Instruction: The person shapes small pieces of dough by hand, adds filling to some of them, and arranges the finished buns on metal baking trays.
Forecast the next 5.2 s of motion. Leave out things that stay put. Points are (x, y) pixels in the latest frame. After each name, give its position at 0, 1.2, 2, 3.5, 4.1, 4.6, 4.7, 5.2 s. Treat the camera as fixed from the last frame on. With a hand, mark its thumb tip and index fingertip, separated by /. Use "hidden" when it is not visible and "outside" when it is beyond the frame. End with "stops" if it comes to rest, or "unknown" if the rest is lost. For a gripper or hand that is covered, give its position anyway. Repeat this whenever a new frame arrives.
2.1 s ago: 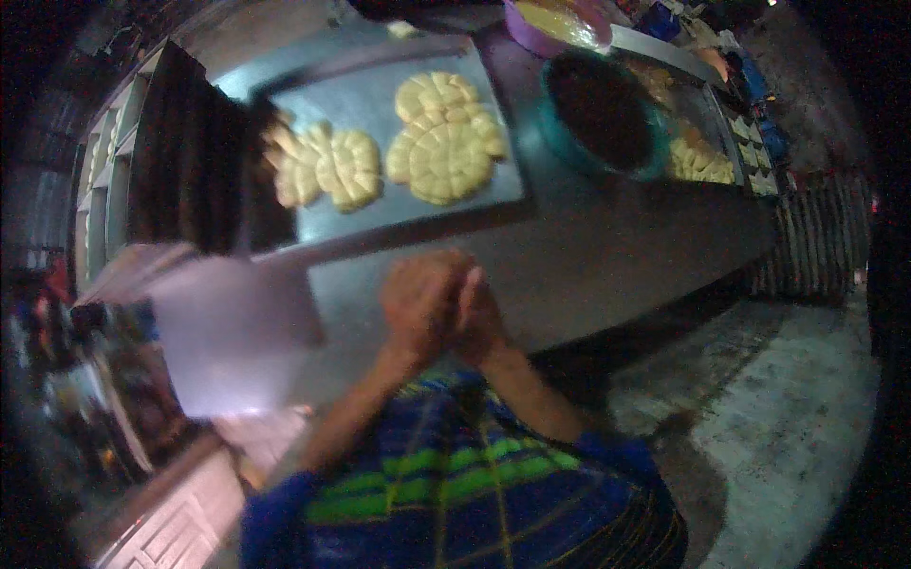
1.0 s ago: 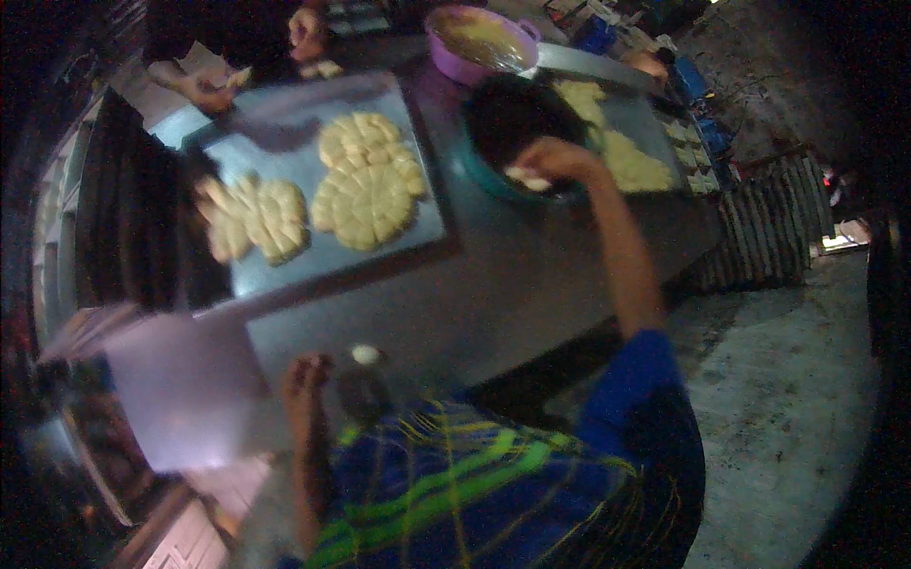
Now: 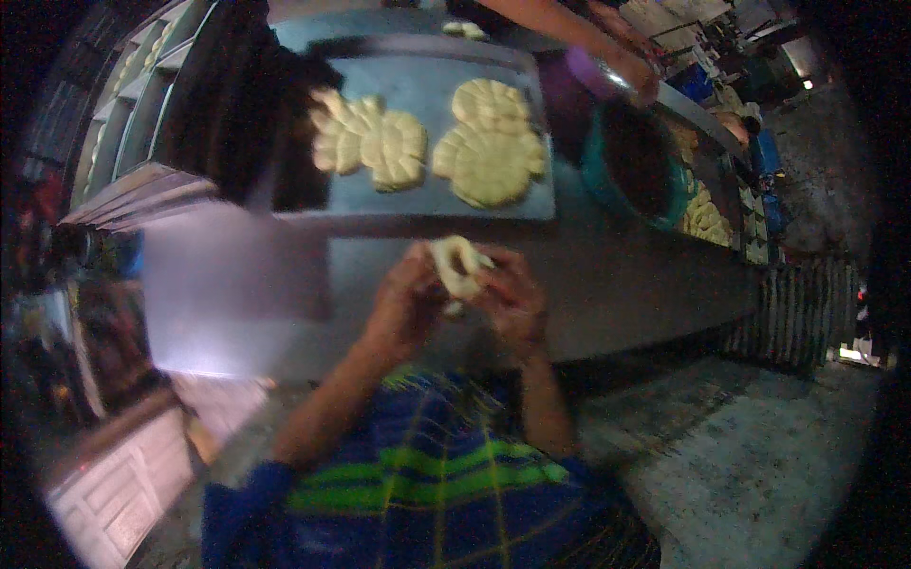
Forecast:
small pale dough piece: (457, 266) (437, 277) (442, 290) (445, 321) stops
small pale dough piece: hidden hidden hidden (339, 160) (428, 260) (508, 268) (528, 263) (599, 244)
left hand: (428, 256)/(442, 252) (432, 280)/(442, 257) (436, 297)/(441, 289) (341, 139)/(334, 128) (414, 269)/(415, 260) (509, 250)/(499, 226) (544, 276)/(539, 255) (557, 288)/(556, 268)
right hand: (470, 292)/(472, 272) (442, 281)/(454, 262) (443, 290)/(452, 275) (477, 328)/(486, 310) (433, 253)/(433, 238) (502, 279)/(500, 263) (546, 289)/(529, 278) (608, 251)/(606, 233)

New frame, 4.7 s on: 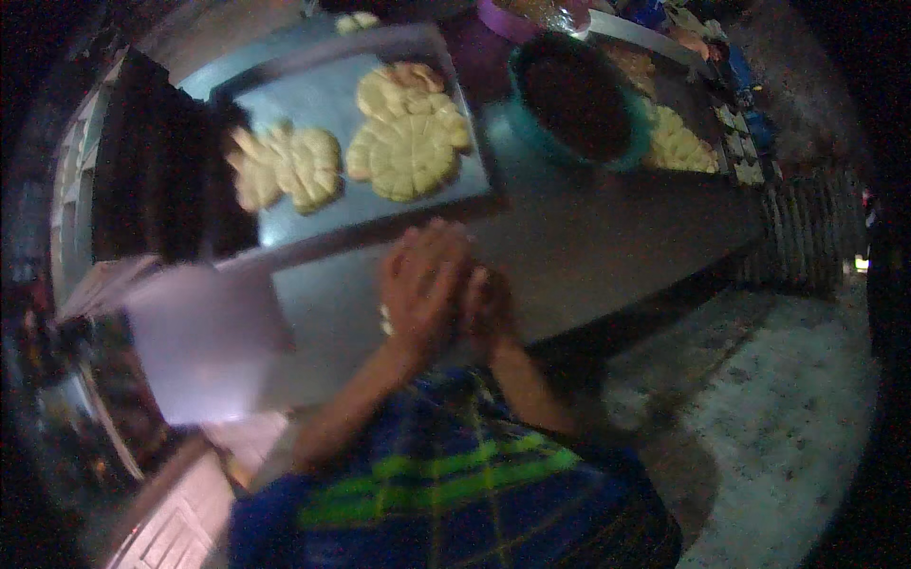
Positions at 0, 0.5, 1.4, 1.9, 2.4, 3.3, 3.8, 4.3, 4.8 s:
small pale dough piece: (453, 255) (550, 205) (571, 154) (408, 276) (330, 313) (331, 324) (335, 316) (352, 337) (360, 336)
left hand: (466, 268)/(455, 246) (496, 273)/(497, 249) (396, 305)/(406, 302) (378, 282)/(411, 279) (359, 308)/(353, 288) (344, 310)/(360, 290) (346, 296)/(358, 285) (369, 328)/(377, 315) (385, 331)/(370, 290)
right hand: (480, 280)/(462, 270) (558, 213)/(554, 193) (570, 154)/(554, 140) (438, 267)/(434, 230) (395, 321)/(372, 309) (360, 330)/(354, 308) (363, 328)/(362, 303) (374, 323)/(379, 306) (401, 321)/(400, 299)

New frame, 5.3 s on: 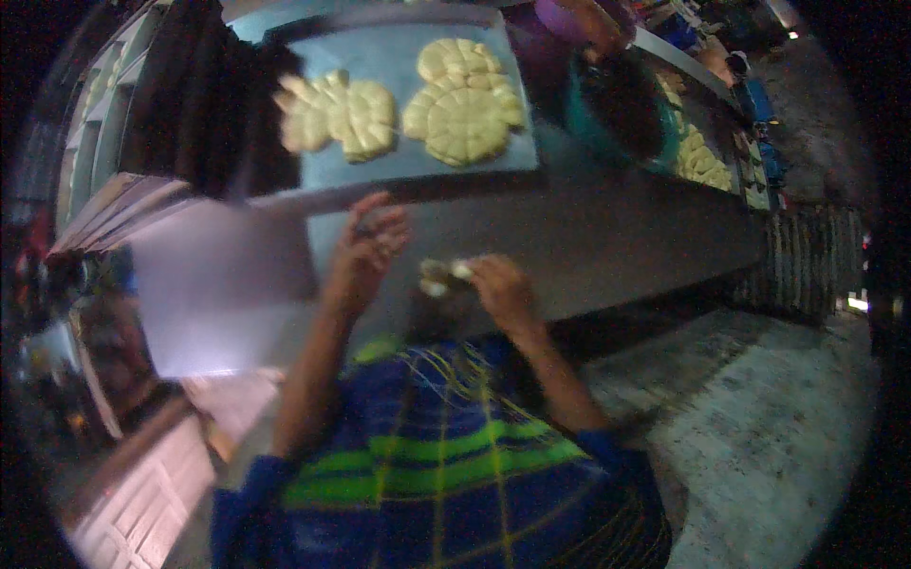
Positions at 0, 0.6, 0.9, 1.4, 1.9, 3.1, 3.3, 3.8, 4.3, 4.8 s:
small pale dough piece: hidden (480, 148) (471, 154) (499, 188) (536, 238) (531, 172) (488, 202) (437, 208) (421, 255) (400, 241)
left hand: (388, 238)/(383, 195) (335, 270)/(330, 248) (329, 275)/(325, 256) (502, 235)/(497, 202) (507, 213)/(548, 218) (457, 221)/(485, 222) (443, 227)/(469, 225) (426, 217)/(423, 206) (390, 219)/(414, 225) (400, 246)/(406, 228)
right hand: (471, 280)/(468, 265) (479, 148)/(475, 144) (480, 162)/(480, 151) (475, 248)/(456, 223) (541, 251)/(509, 227) (537, 191)/(520, 145) (498, 218)/(489, 167) (460, 250)/(444, 228) (458, 258)/(450, 232) (416, 265)/(416, 235)

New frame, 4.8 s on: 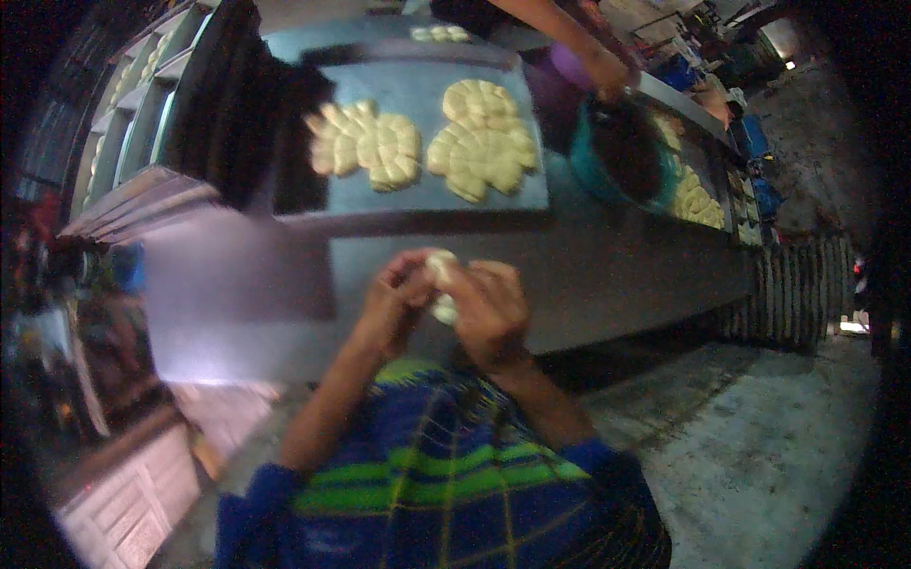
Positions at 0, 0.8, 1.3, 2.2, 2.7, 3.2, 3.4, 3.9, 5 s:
small pale dough piece: (441, 266) (452, 280) (458, 289) (468, 318) stops
small pale dough piece: hidden hidden hidden (507, 179) (502, 181) (496, 192) (489, 231) (496, 264) (622, 180)
left hand: (432, 272)/(436, 255) (447, 278)/(455, 268) (464, 293)/(460, 264) (374, 271)/(368, 248) (369, 282)/(365, 267) (370, 279)/(367, 267) (402, 247)/(415, 240) (449, 226)/(472, 214) (429, 262)/(432, 261)
right hand: (446, 290)/(450, 263) (465, 289)/(459, 269) (472, 288)/(478, 286) (472, 328)/(471, 313) (485, 185)/(491, 180) (498, 194)/(497, 188) (490, 244)/(489, 225) (483, 273)/(489, 249) (616, 184)/(607, 176)

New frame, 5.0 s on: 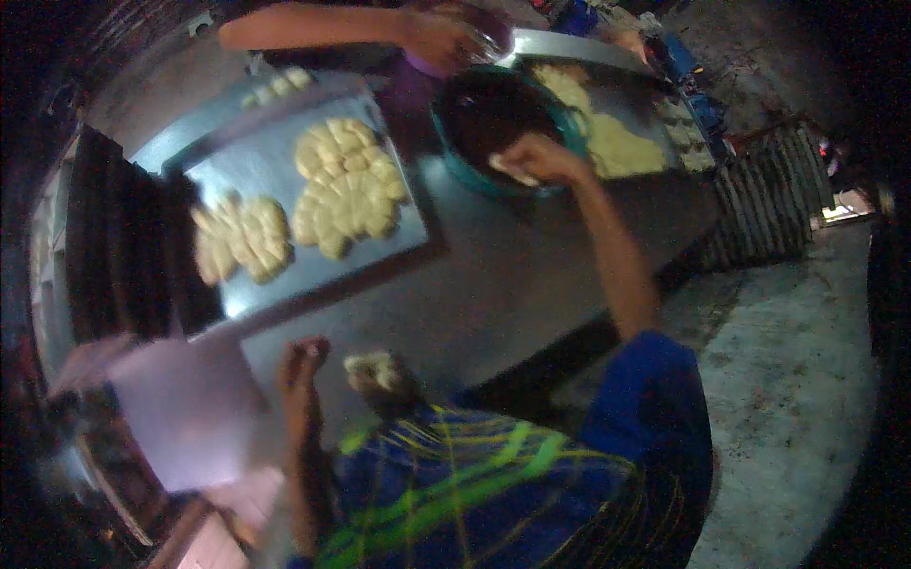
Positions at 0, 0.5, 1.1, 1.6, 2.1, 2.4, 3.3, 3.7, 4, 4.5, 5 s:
small pale dough piece: (512, 169) (511, 175) (341, 337) (296, 371) (303, 395) (291, 395) (308, 375) (329, 384) (345, 372) (379, 375) (398, 362)
left hand: (313, 350)/(320, 345) (322, 359)/(327, 354) (326, 351)/(349, 333) (312, 371)/(303, 353) (295, 371)/(315, 358) (292, 378)/(307, 357) (307, 365)/(321, 354) (330, 385)/(334, 378) (342, 372)/(340, 358) (344, 399)/(336, 331) (254, 377)/(258, 345)
right hand: (512, 174)/(500, 168) (510, 177)/(496, 168) (370, 329)/(359, 286) (346, 382)/(315, 370) (342, 387)/(320, 377) (308, 402)/(284, 381) (333, 392)/(321, 376) (338, 377)/(342, 366) (359, 370)/(363, 364) (398, 376)/(393, 362) (404, 336)/(388, 323)

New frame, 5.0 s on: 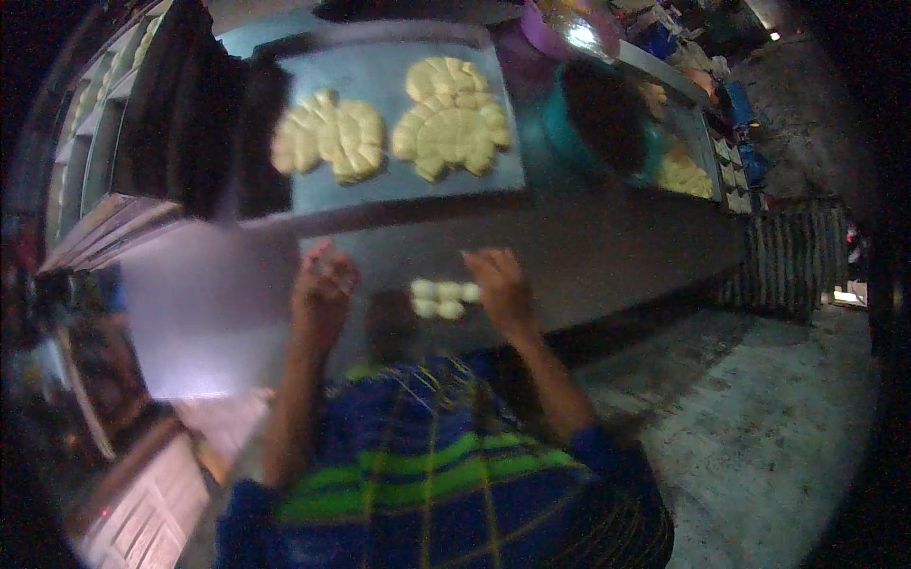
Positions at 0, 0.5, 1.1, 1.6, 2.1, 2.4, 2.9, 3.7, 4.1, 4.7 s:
small pale dough piece: (428, 169) (432, 168) (524, 162) (612, 165) (593, 154) (608, 155) (490, 203) (368, 263) (340, 324) (292, 304)
left hand: (322, 270)/(328, 241) (313, 278)/(310, 260) (488, 259)/(491, 241) (444, 241)/(451, 239) (356, 279)/(358, 274) (362, 278)/(364, 273) (438, 239)/(459, 241) (384, 261)/(373, 244) (356, 306)/(368, 290) (320, 288)/(335, 274)
right hand: (480, 270)/(469, 253) (434, 167)/(434, 166) (436, 275)/(429, 239) (600, 180)/(593, 160) (586, 158)/(575, 152) (594, 157)/(583, 147) (492, 220)/(486, 163) (423, 284)/(401, 268) (395, 303)/(386, 284) (334, 310)/(318, 287)

